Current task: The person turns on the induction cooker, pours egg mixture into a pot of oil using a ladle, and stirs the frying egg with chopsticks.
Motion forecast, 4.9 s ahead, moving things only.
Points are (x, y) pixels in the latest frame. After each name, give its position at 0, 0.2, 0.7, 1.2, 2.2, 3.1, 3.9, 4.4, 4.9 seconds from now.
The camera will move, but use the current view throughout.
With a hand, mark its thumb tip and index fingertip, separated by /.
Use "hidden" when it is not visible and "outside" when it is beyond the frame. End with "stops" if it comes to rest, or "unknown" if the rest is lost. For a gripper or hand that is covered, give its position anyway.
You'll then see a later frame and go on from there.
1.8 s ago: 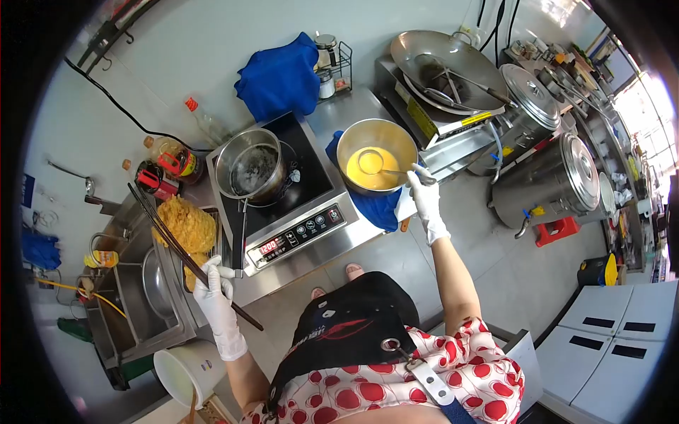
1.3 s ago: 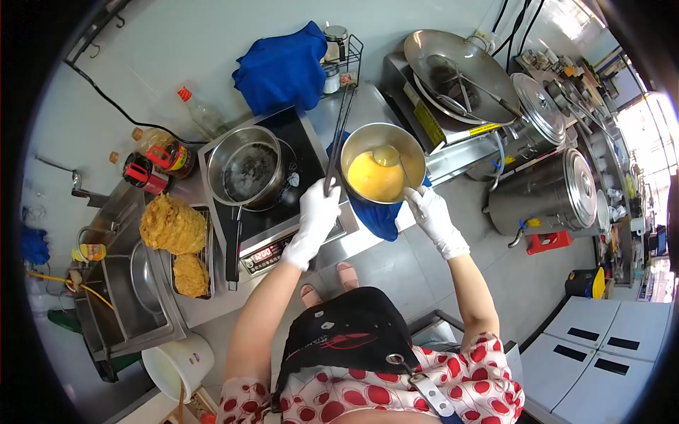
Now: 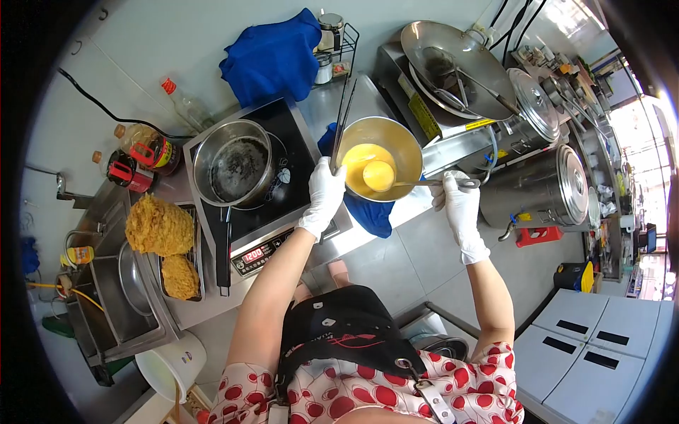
long dark cooking chopsticks: (338, 143) (331, 149) (221, 283) (155, 301) (153, 294) (147, 324) (150, 320) stops
long-handled steel ladle: (417, 183) (419, 182) (422, 196) (426, 214) (405, 199) (189, 153) (173, 172) (170, 174) (167, 176)
left hand: (344, 169)/(334, 165) (336, 182)/(326, 176) (236, 280)/(235, 268) (182, 305)/(182, 295) (174, 300)/(173, 291) (166, 325)/(167, 318) unknown
right hand: (447, 174)/(439, 180) (452, 172)/(444, 177) (463, 181)/(452, 188) (470, 200)/(458, 205) (467, 176)/(455, 184) (217, 98)/(219, 111) (199, 121)/(206, 133) (196, 124)/(204, 134) (193, 128)/(199, 139)

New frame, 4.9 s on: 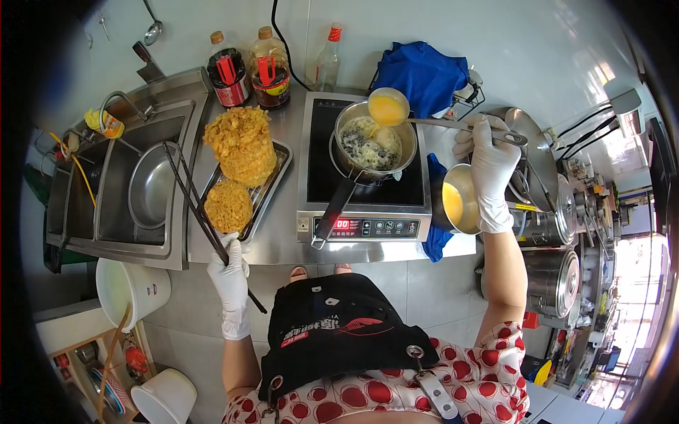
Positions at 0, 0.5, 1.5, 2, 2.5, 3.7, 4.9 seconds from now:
long-handled steel ladle: (436, 123) (432, 121) (430, 113) (443, 116) stops
right hand: (479, 118)/(468, 123) (472, 116)/(463, 120) (469, 110)/(460, 113) (480, 113)/(470, 116) (474, 106)/(466, 109) stops

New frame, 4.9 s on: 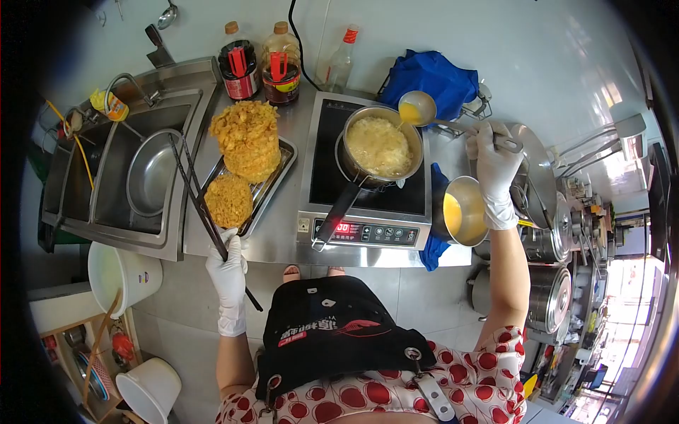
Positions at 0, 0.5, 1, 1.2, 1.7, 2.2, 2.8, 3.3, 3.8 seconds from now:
long-handled steel ladle: (451, 126) (462, 146) (451, 128) (448, 128) (442, 127) (447, 127) (440, 121) stops
right hand: (482, 124)/(475, 126) (490, 150)/(484, 151) (476, 131)/(470, 132) (472, 131)/(468, 131) (464, 133)/(461, 134) (468, 134)/(465, 136) (459, 131)/(456, 128) (454, 133)/(453, 130) (450, 139)/(449, 135)

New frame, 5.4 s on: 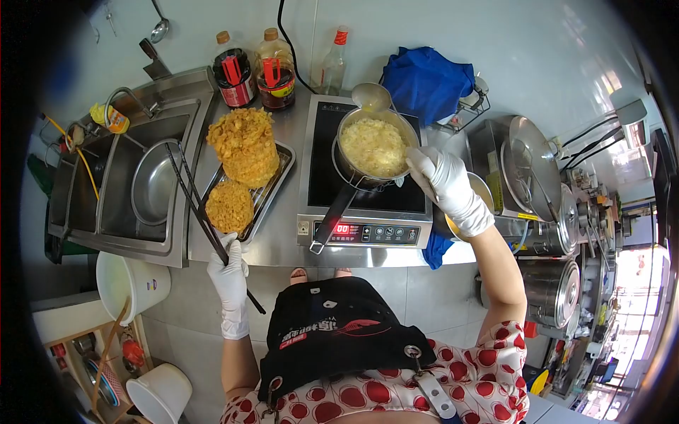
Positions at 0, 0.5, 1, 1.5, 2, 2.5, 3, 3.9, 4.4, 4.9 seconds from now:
long dark cooking chopsticks: (207, 228) (207, 229) (210, 228) (212, 227) (217, 227) (242, 222) (325, 228) (376, 194) (441, 205) (471, 205)
long-handled steel ladle: (400, 129) (402, 130) (421, 115) (423, 142) (462, 151) (503, 226) (512, 232) (478, 219) stops
right hand: (415, 169)/(411, 153) (414, 172)/(412, 157) (432, 170)/(430, 153) (426, 194)/(422, 178) (477, 185)/(472, 180) (503, 235)/(498, 233) (492, 231)/(491, 229) (468, 262)/(468, 257) (452, 262)/(451, 238) (505, 235)/(495, 227)

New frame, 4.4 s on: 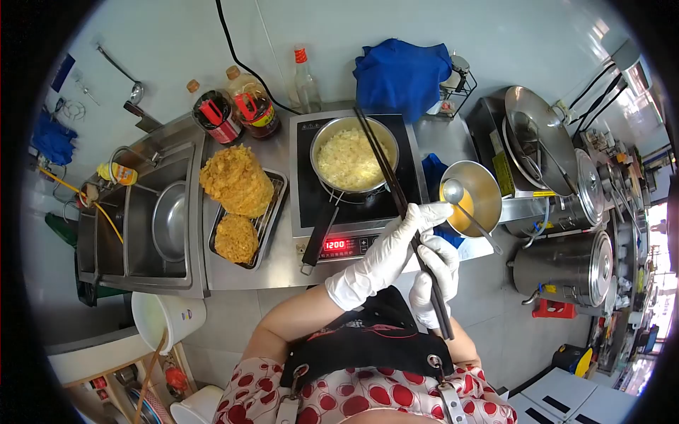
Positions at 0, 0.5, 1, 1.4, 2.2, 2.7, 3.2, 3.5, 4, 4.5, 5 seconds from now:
long dark cooking chopsticks: (406, 215) (462, 201) (438, 192) (438, 191) (424, 178) (421, 177) (422, 177) (411, 178) (413, 178) (440, 181) (451, 191)
left hand: (411, 206)/(439, 206) (265, 230)/(274, 222) (243, 238)/(250, 231) (239, 240)/(246, 232) (222, 255)/(229, 247) (223, 254)/(229, 246) (224, 253)/(231, 246) (226, 253)/(232, 245) (225, 255)/(232, 247) (228, 253)/(235, 246) (244, 245)/(251, 238)
right hand: (422, 278)/(424, 249) (506, 228)/(493, 220) (480, 217)/(474, 210) (480, 213)/(471, 208) (456, 185)/(449, 180) (451, 180)/(438, 179) (456, 184)/(447, 181) (441, 179)/(432, 177) (442, 180)/(432, 177) (487, 205)/(474, 195) (490, 218)/(481, 208)

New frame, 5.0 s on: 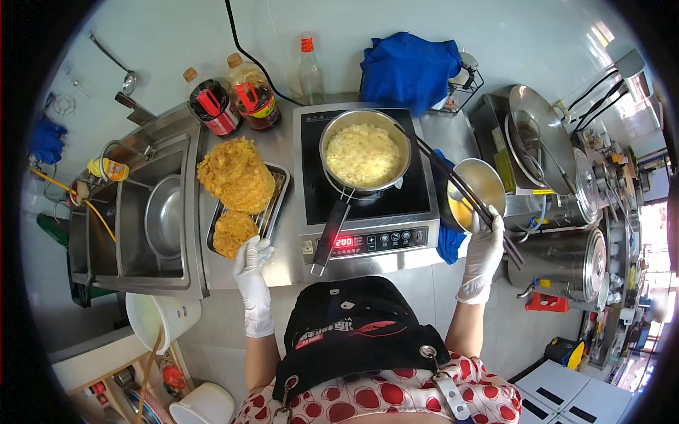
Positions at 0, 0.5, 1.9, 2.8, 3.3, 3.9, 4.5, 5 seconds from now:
long dark cooking chopsticks: (465, 191) (467, 201) (423, 210) (424, 215) (412, 205) (409, 205) (405, 205) (422, 194)
left hand: (250, 246)/(257, 238) (254, 245)/(262, 237) (293, 240)/(299, 234) (286, 243)/(293, 237) (283, 241)/(290, 236) unknown
right hand: (502, 219)/(493, 208) (497, 226)/(492, 213) (423, 224)/(423, 212) (425, 230)/(425, 218) (414, 219)/(413, 208) (410, 219)/(409, 208) (405, 217)/(404, 206) (443, 209)/(438, 199)

